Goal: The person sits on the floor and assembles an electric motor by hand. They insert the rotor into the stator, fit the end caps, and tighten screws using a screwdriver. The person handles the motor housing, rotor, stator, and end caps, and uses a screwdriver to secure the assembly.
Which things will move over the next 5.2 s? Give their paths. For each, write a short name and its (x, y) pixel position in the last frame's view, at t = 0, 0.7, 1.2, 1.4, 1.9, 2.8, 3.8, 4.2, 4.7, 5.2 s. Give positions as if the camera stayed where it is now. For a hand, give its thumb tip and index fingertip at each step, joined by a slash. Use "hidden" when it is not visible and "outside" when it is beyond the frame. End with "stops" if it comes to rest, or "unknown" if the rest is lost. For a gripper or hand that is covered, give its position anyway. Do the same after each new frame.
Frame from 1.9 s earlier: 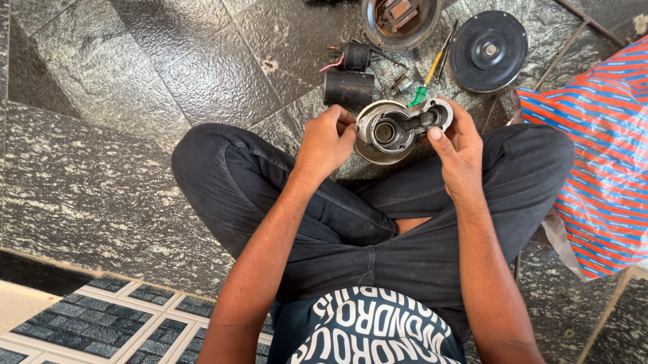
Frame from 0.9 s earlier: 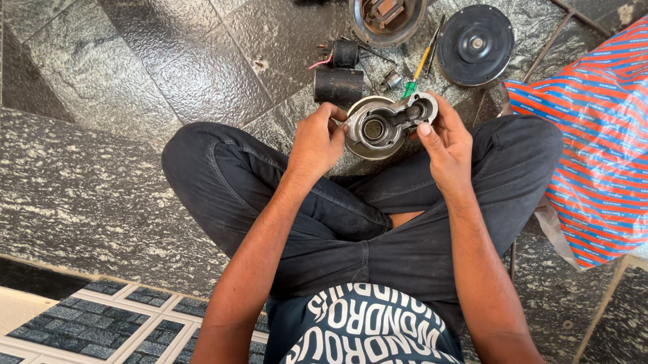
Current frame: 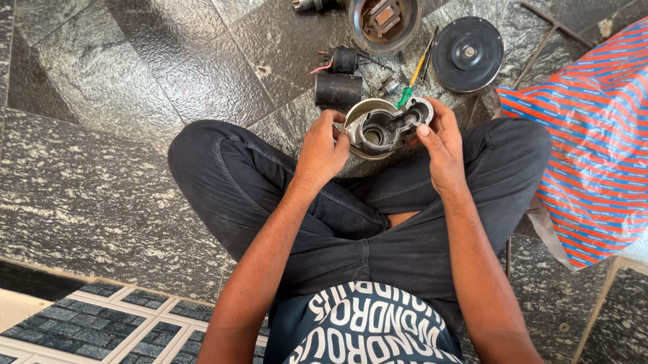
silver cast metal motor housing: (388, 128) (389, 123) (391, 123) (391, 116) (396, 111) (397, 121) (397, 121) (397, 121) (397, 121) hidden
planetary gear and shaft assembly: (316, 4) (316, 4) (316, 4) (316, 4) (316, 4) (316, 4) (316, 4) (334, 6) outside (426, 132)
left hand: (346, 133)/(342, 120) (349, 127)/(345, 111) (347, 128)/(346, 117) (349, 122)/(350, 111) (355, 116)/(361, 93) (336, 78)/(316, 99) outside (329, 13)/outside outside (400, 183)/(418, 124)
right hand: (421, 126)/(425, 98) (411, 127)/(423, 94) (418, 119)/(422, 94) (418, 110)/(423, 84) (427, 103)/(430, 81) (492, 96)/(470, 77) (534, 172)/(549, 161) (510, 167)/(523, 161) (516, 163)/(540, 153) (432, 183)/(433, 90)

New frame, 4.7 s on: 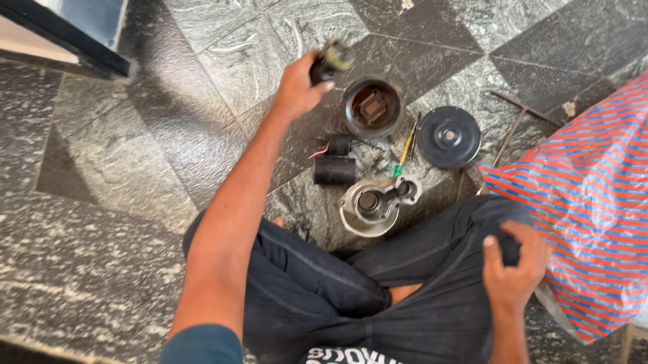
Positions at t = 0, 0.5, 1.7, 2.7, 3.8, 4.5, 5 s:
silver cast metal motor housing: (380, 198) hidden (374, 209) (374, 228) (403, 195) (410, 204) (414, 211)
planetary gear and shaft assembly: (332, 61) (406, 202) (402, 203) (389, 207) (384, 207) (383, 211) (385, 213)
left hand: (335, 86)/(325, 53) (376, 267)/(390, 212) (384, 237)/(365, 187) (376, 231)/(363, 183) (392, 233)/(376, 186) (394, 239)/(380, 186) (397, 249)/(385, 195)
right hand: (489, 235)/(508, 226) (401, 275)/(393, 198) (375, 241)/(367, 197) (368, 242)/(353, 194) (421, 197)/(415, 178) (422, 198)/(416, 193) (424, 207)/(420, 203)

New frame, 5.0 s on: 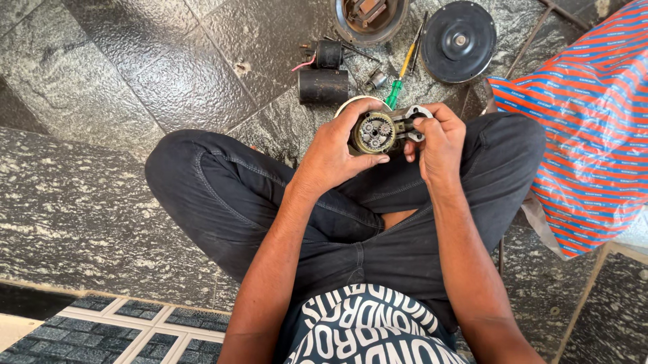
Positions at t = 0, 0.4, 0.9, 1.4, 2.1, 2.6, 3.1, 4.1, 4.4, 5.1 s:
silver cast metal motor housing: (407, 125) (401, 127) (394, 132) (400, 135) stops
left hand: (387, 164)/(377, 103) (378, 168)/(357, 86) (350, 160)/(333, 124) (382, 175)/(364, 111) (380, 169)/(367, 118) (384, 166)/(371, 114) (384, 165)/(373, 112) (381, 171)/(372, 118) (382, 171)/(373, 117) (378, 168)/(367, 113)
right hand: (420, 120)/(415, 115) (417, 121)/(413, 117) (417, 121)/(412, 120) (414, 128)/(408, 122) (413, 126)/(410, 126) (413, 124)/(411, 124) (413, 123)/(412, 122) (409, 128)/(407, 123) (410, 127)/(408, 122) (391, 80)/(393, 53)

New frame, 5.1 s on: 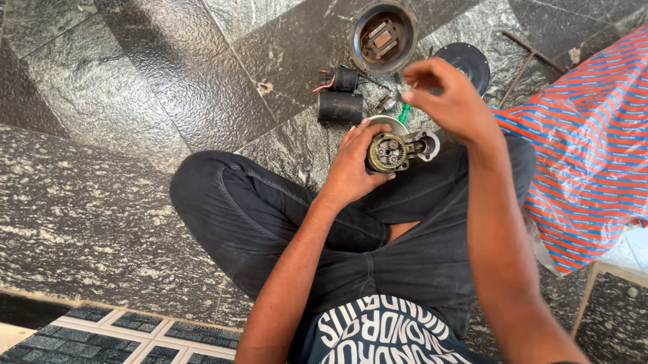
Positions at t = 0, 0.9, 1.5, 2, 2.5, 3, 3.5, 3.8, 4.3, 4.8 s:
small black rubber block: hidden hidden hidden hidden hidden hidden (408, 128) (466, 130) (449, 164) (428, 159)
green-handled screwdriver with yellow shaft: (407, 106) (407, 106) (407, 106) (407, 106) (407, 106) (407, 106) (433, 93) (439, 101) stops
left hand: (393, 179)/(386, 128) (400, 177)/(387, 124) (403, 176)/(392, 128) (409, 178)/(392, 127) (400, 172)/(389, 123) (400, 172)/(389, 130) (404, 180)/(394, 131) (407, 179)/(395, 128) stops
right hand: (408, 100)/(409, 78) (389, 83)/(384, 66) (454, 125)/(457, 117) (459, 92)/(461, 86) (413, 101)/(411, 89) (397, 116)/(396, 107) (404, 136)/(406, 123) (461, 139)/(479, 116) (449, 178)/(465, 160) (430, 174)/(431, 141)

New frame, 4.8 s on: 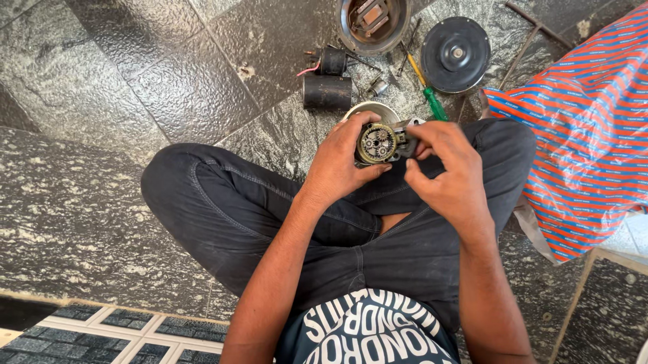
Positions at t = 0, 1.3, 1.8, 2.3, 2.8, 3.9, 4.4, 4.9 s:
left hand: (390, 171)/(374, 117) (390, 172)/(375, 119) (390, 174)/(376, 121) (391, 175)/(374, 122) (391, 175)/(376, 122) (392, 175)/(379, 113) (302, 83)/(301, 108) (325, 72)/(302, 106)
right hand: (411, 162)/(410, 127) (406, 156)/(403, 121) (411, 156)/(425, 112) (402, 144)/(406, 118) (402, 133)/(403, 122) (402, 89)/(397, 84) (445, 87)/(421, 93) (373, 67)/(372, 51)

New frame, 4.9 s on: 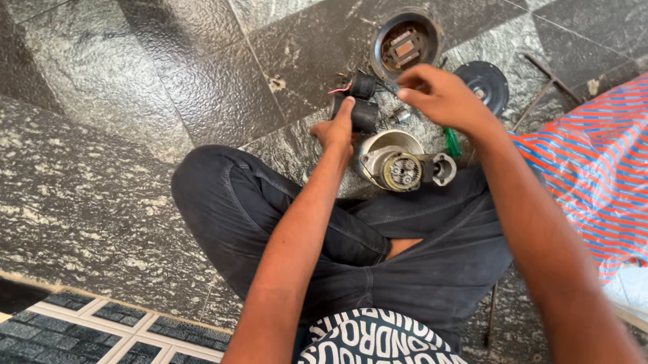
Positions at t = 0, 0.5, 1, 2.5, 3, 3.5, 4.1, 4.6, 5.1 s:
large black cylindrical motor body: (355, 113) (357, 114) (348, 92) (387, 116) (341, 117) (345, 119) stops
small black solenoid with red wire: (362, 85) (355, 83) (378, 59) (436, 111) (372, 104) (373, 105) (377, 113) stops
green-handled screwdriver with yellow shaft: (449, 134) (449, 134) (449, 134) (449, 134) (449, 134) (449, 134) (449, 134) (449, 134) (448, 118)
left hand: (351, 95)/(321, 123) (353, 100)/(327, 119) (341, 74)/(331, 84) (370, 80)/(392, 93) (323, 93)/(348, 105) (326, 98)/(351, 111) (325, 105)/(349, 115) (333, 126)/(320, 100) (355, 136)/(343, 92)
right hand: (402, 97)/(402, 83) (362, 101)/(354, 72) (371, 81)/(383, 43) (419, 104)/(432, 92) (355, 97)/(374, 110) (355, 100)/(371, 111) (361, 106)/(369, 112) (434, 100)/(445, 87) (432, 141)/(446, 129)

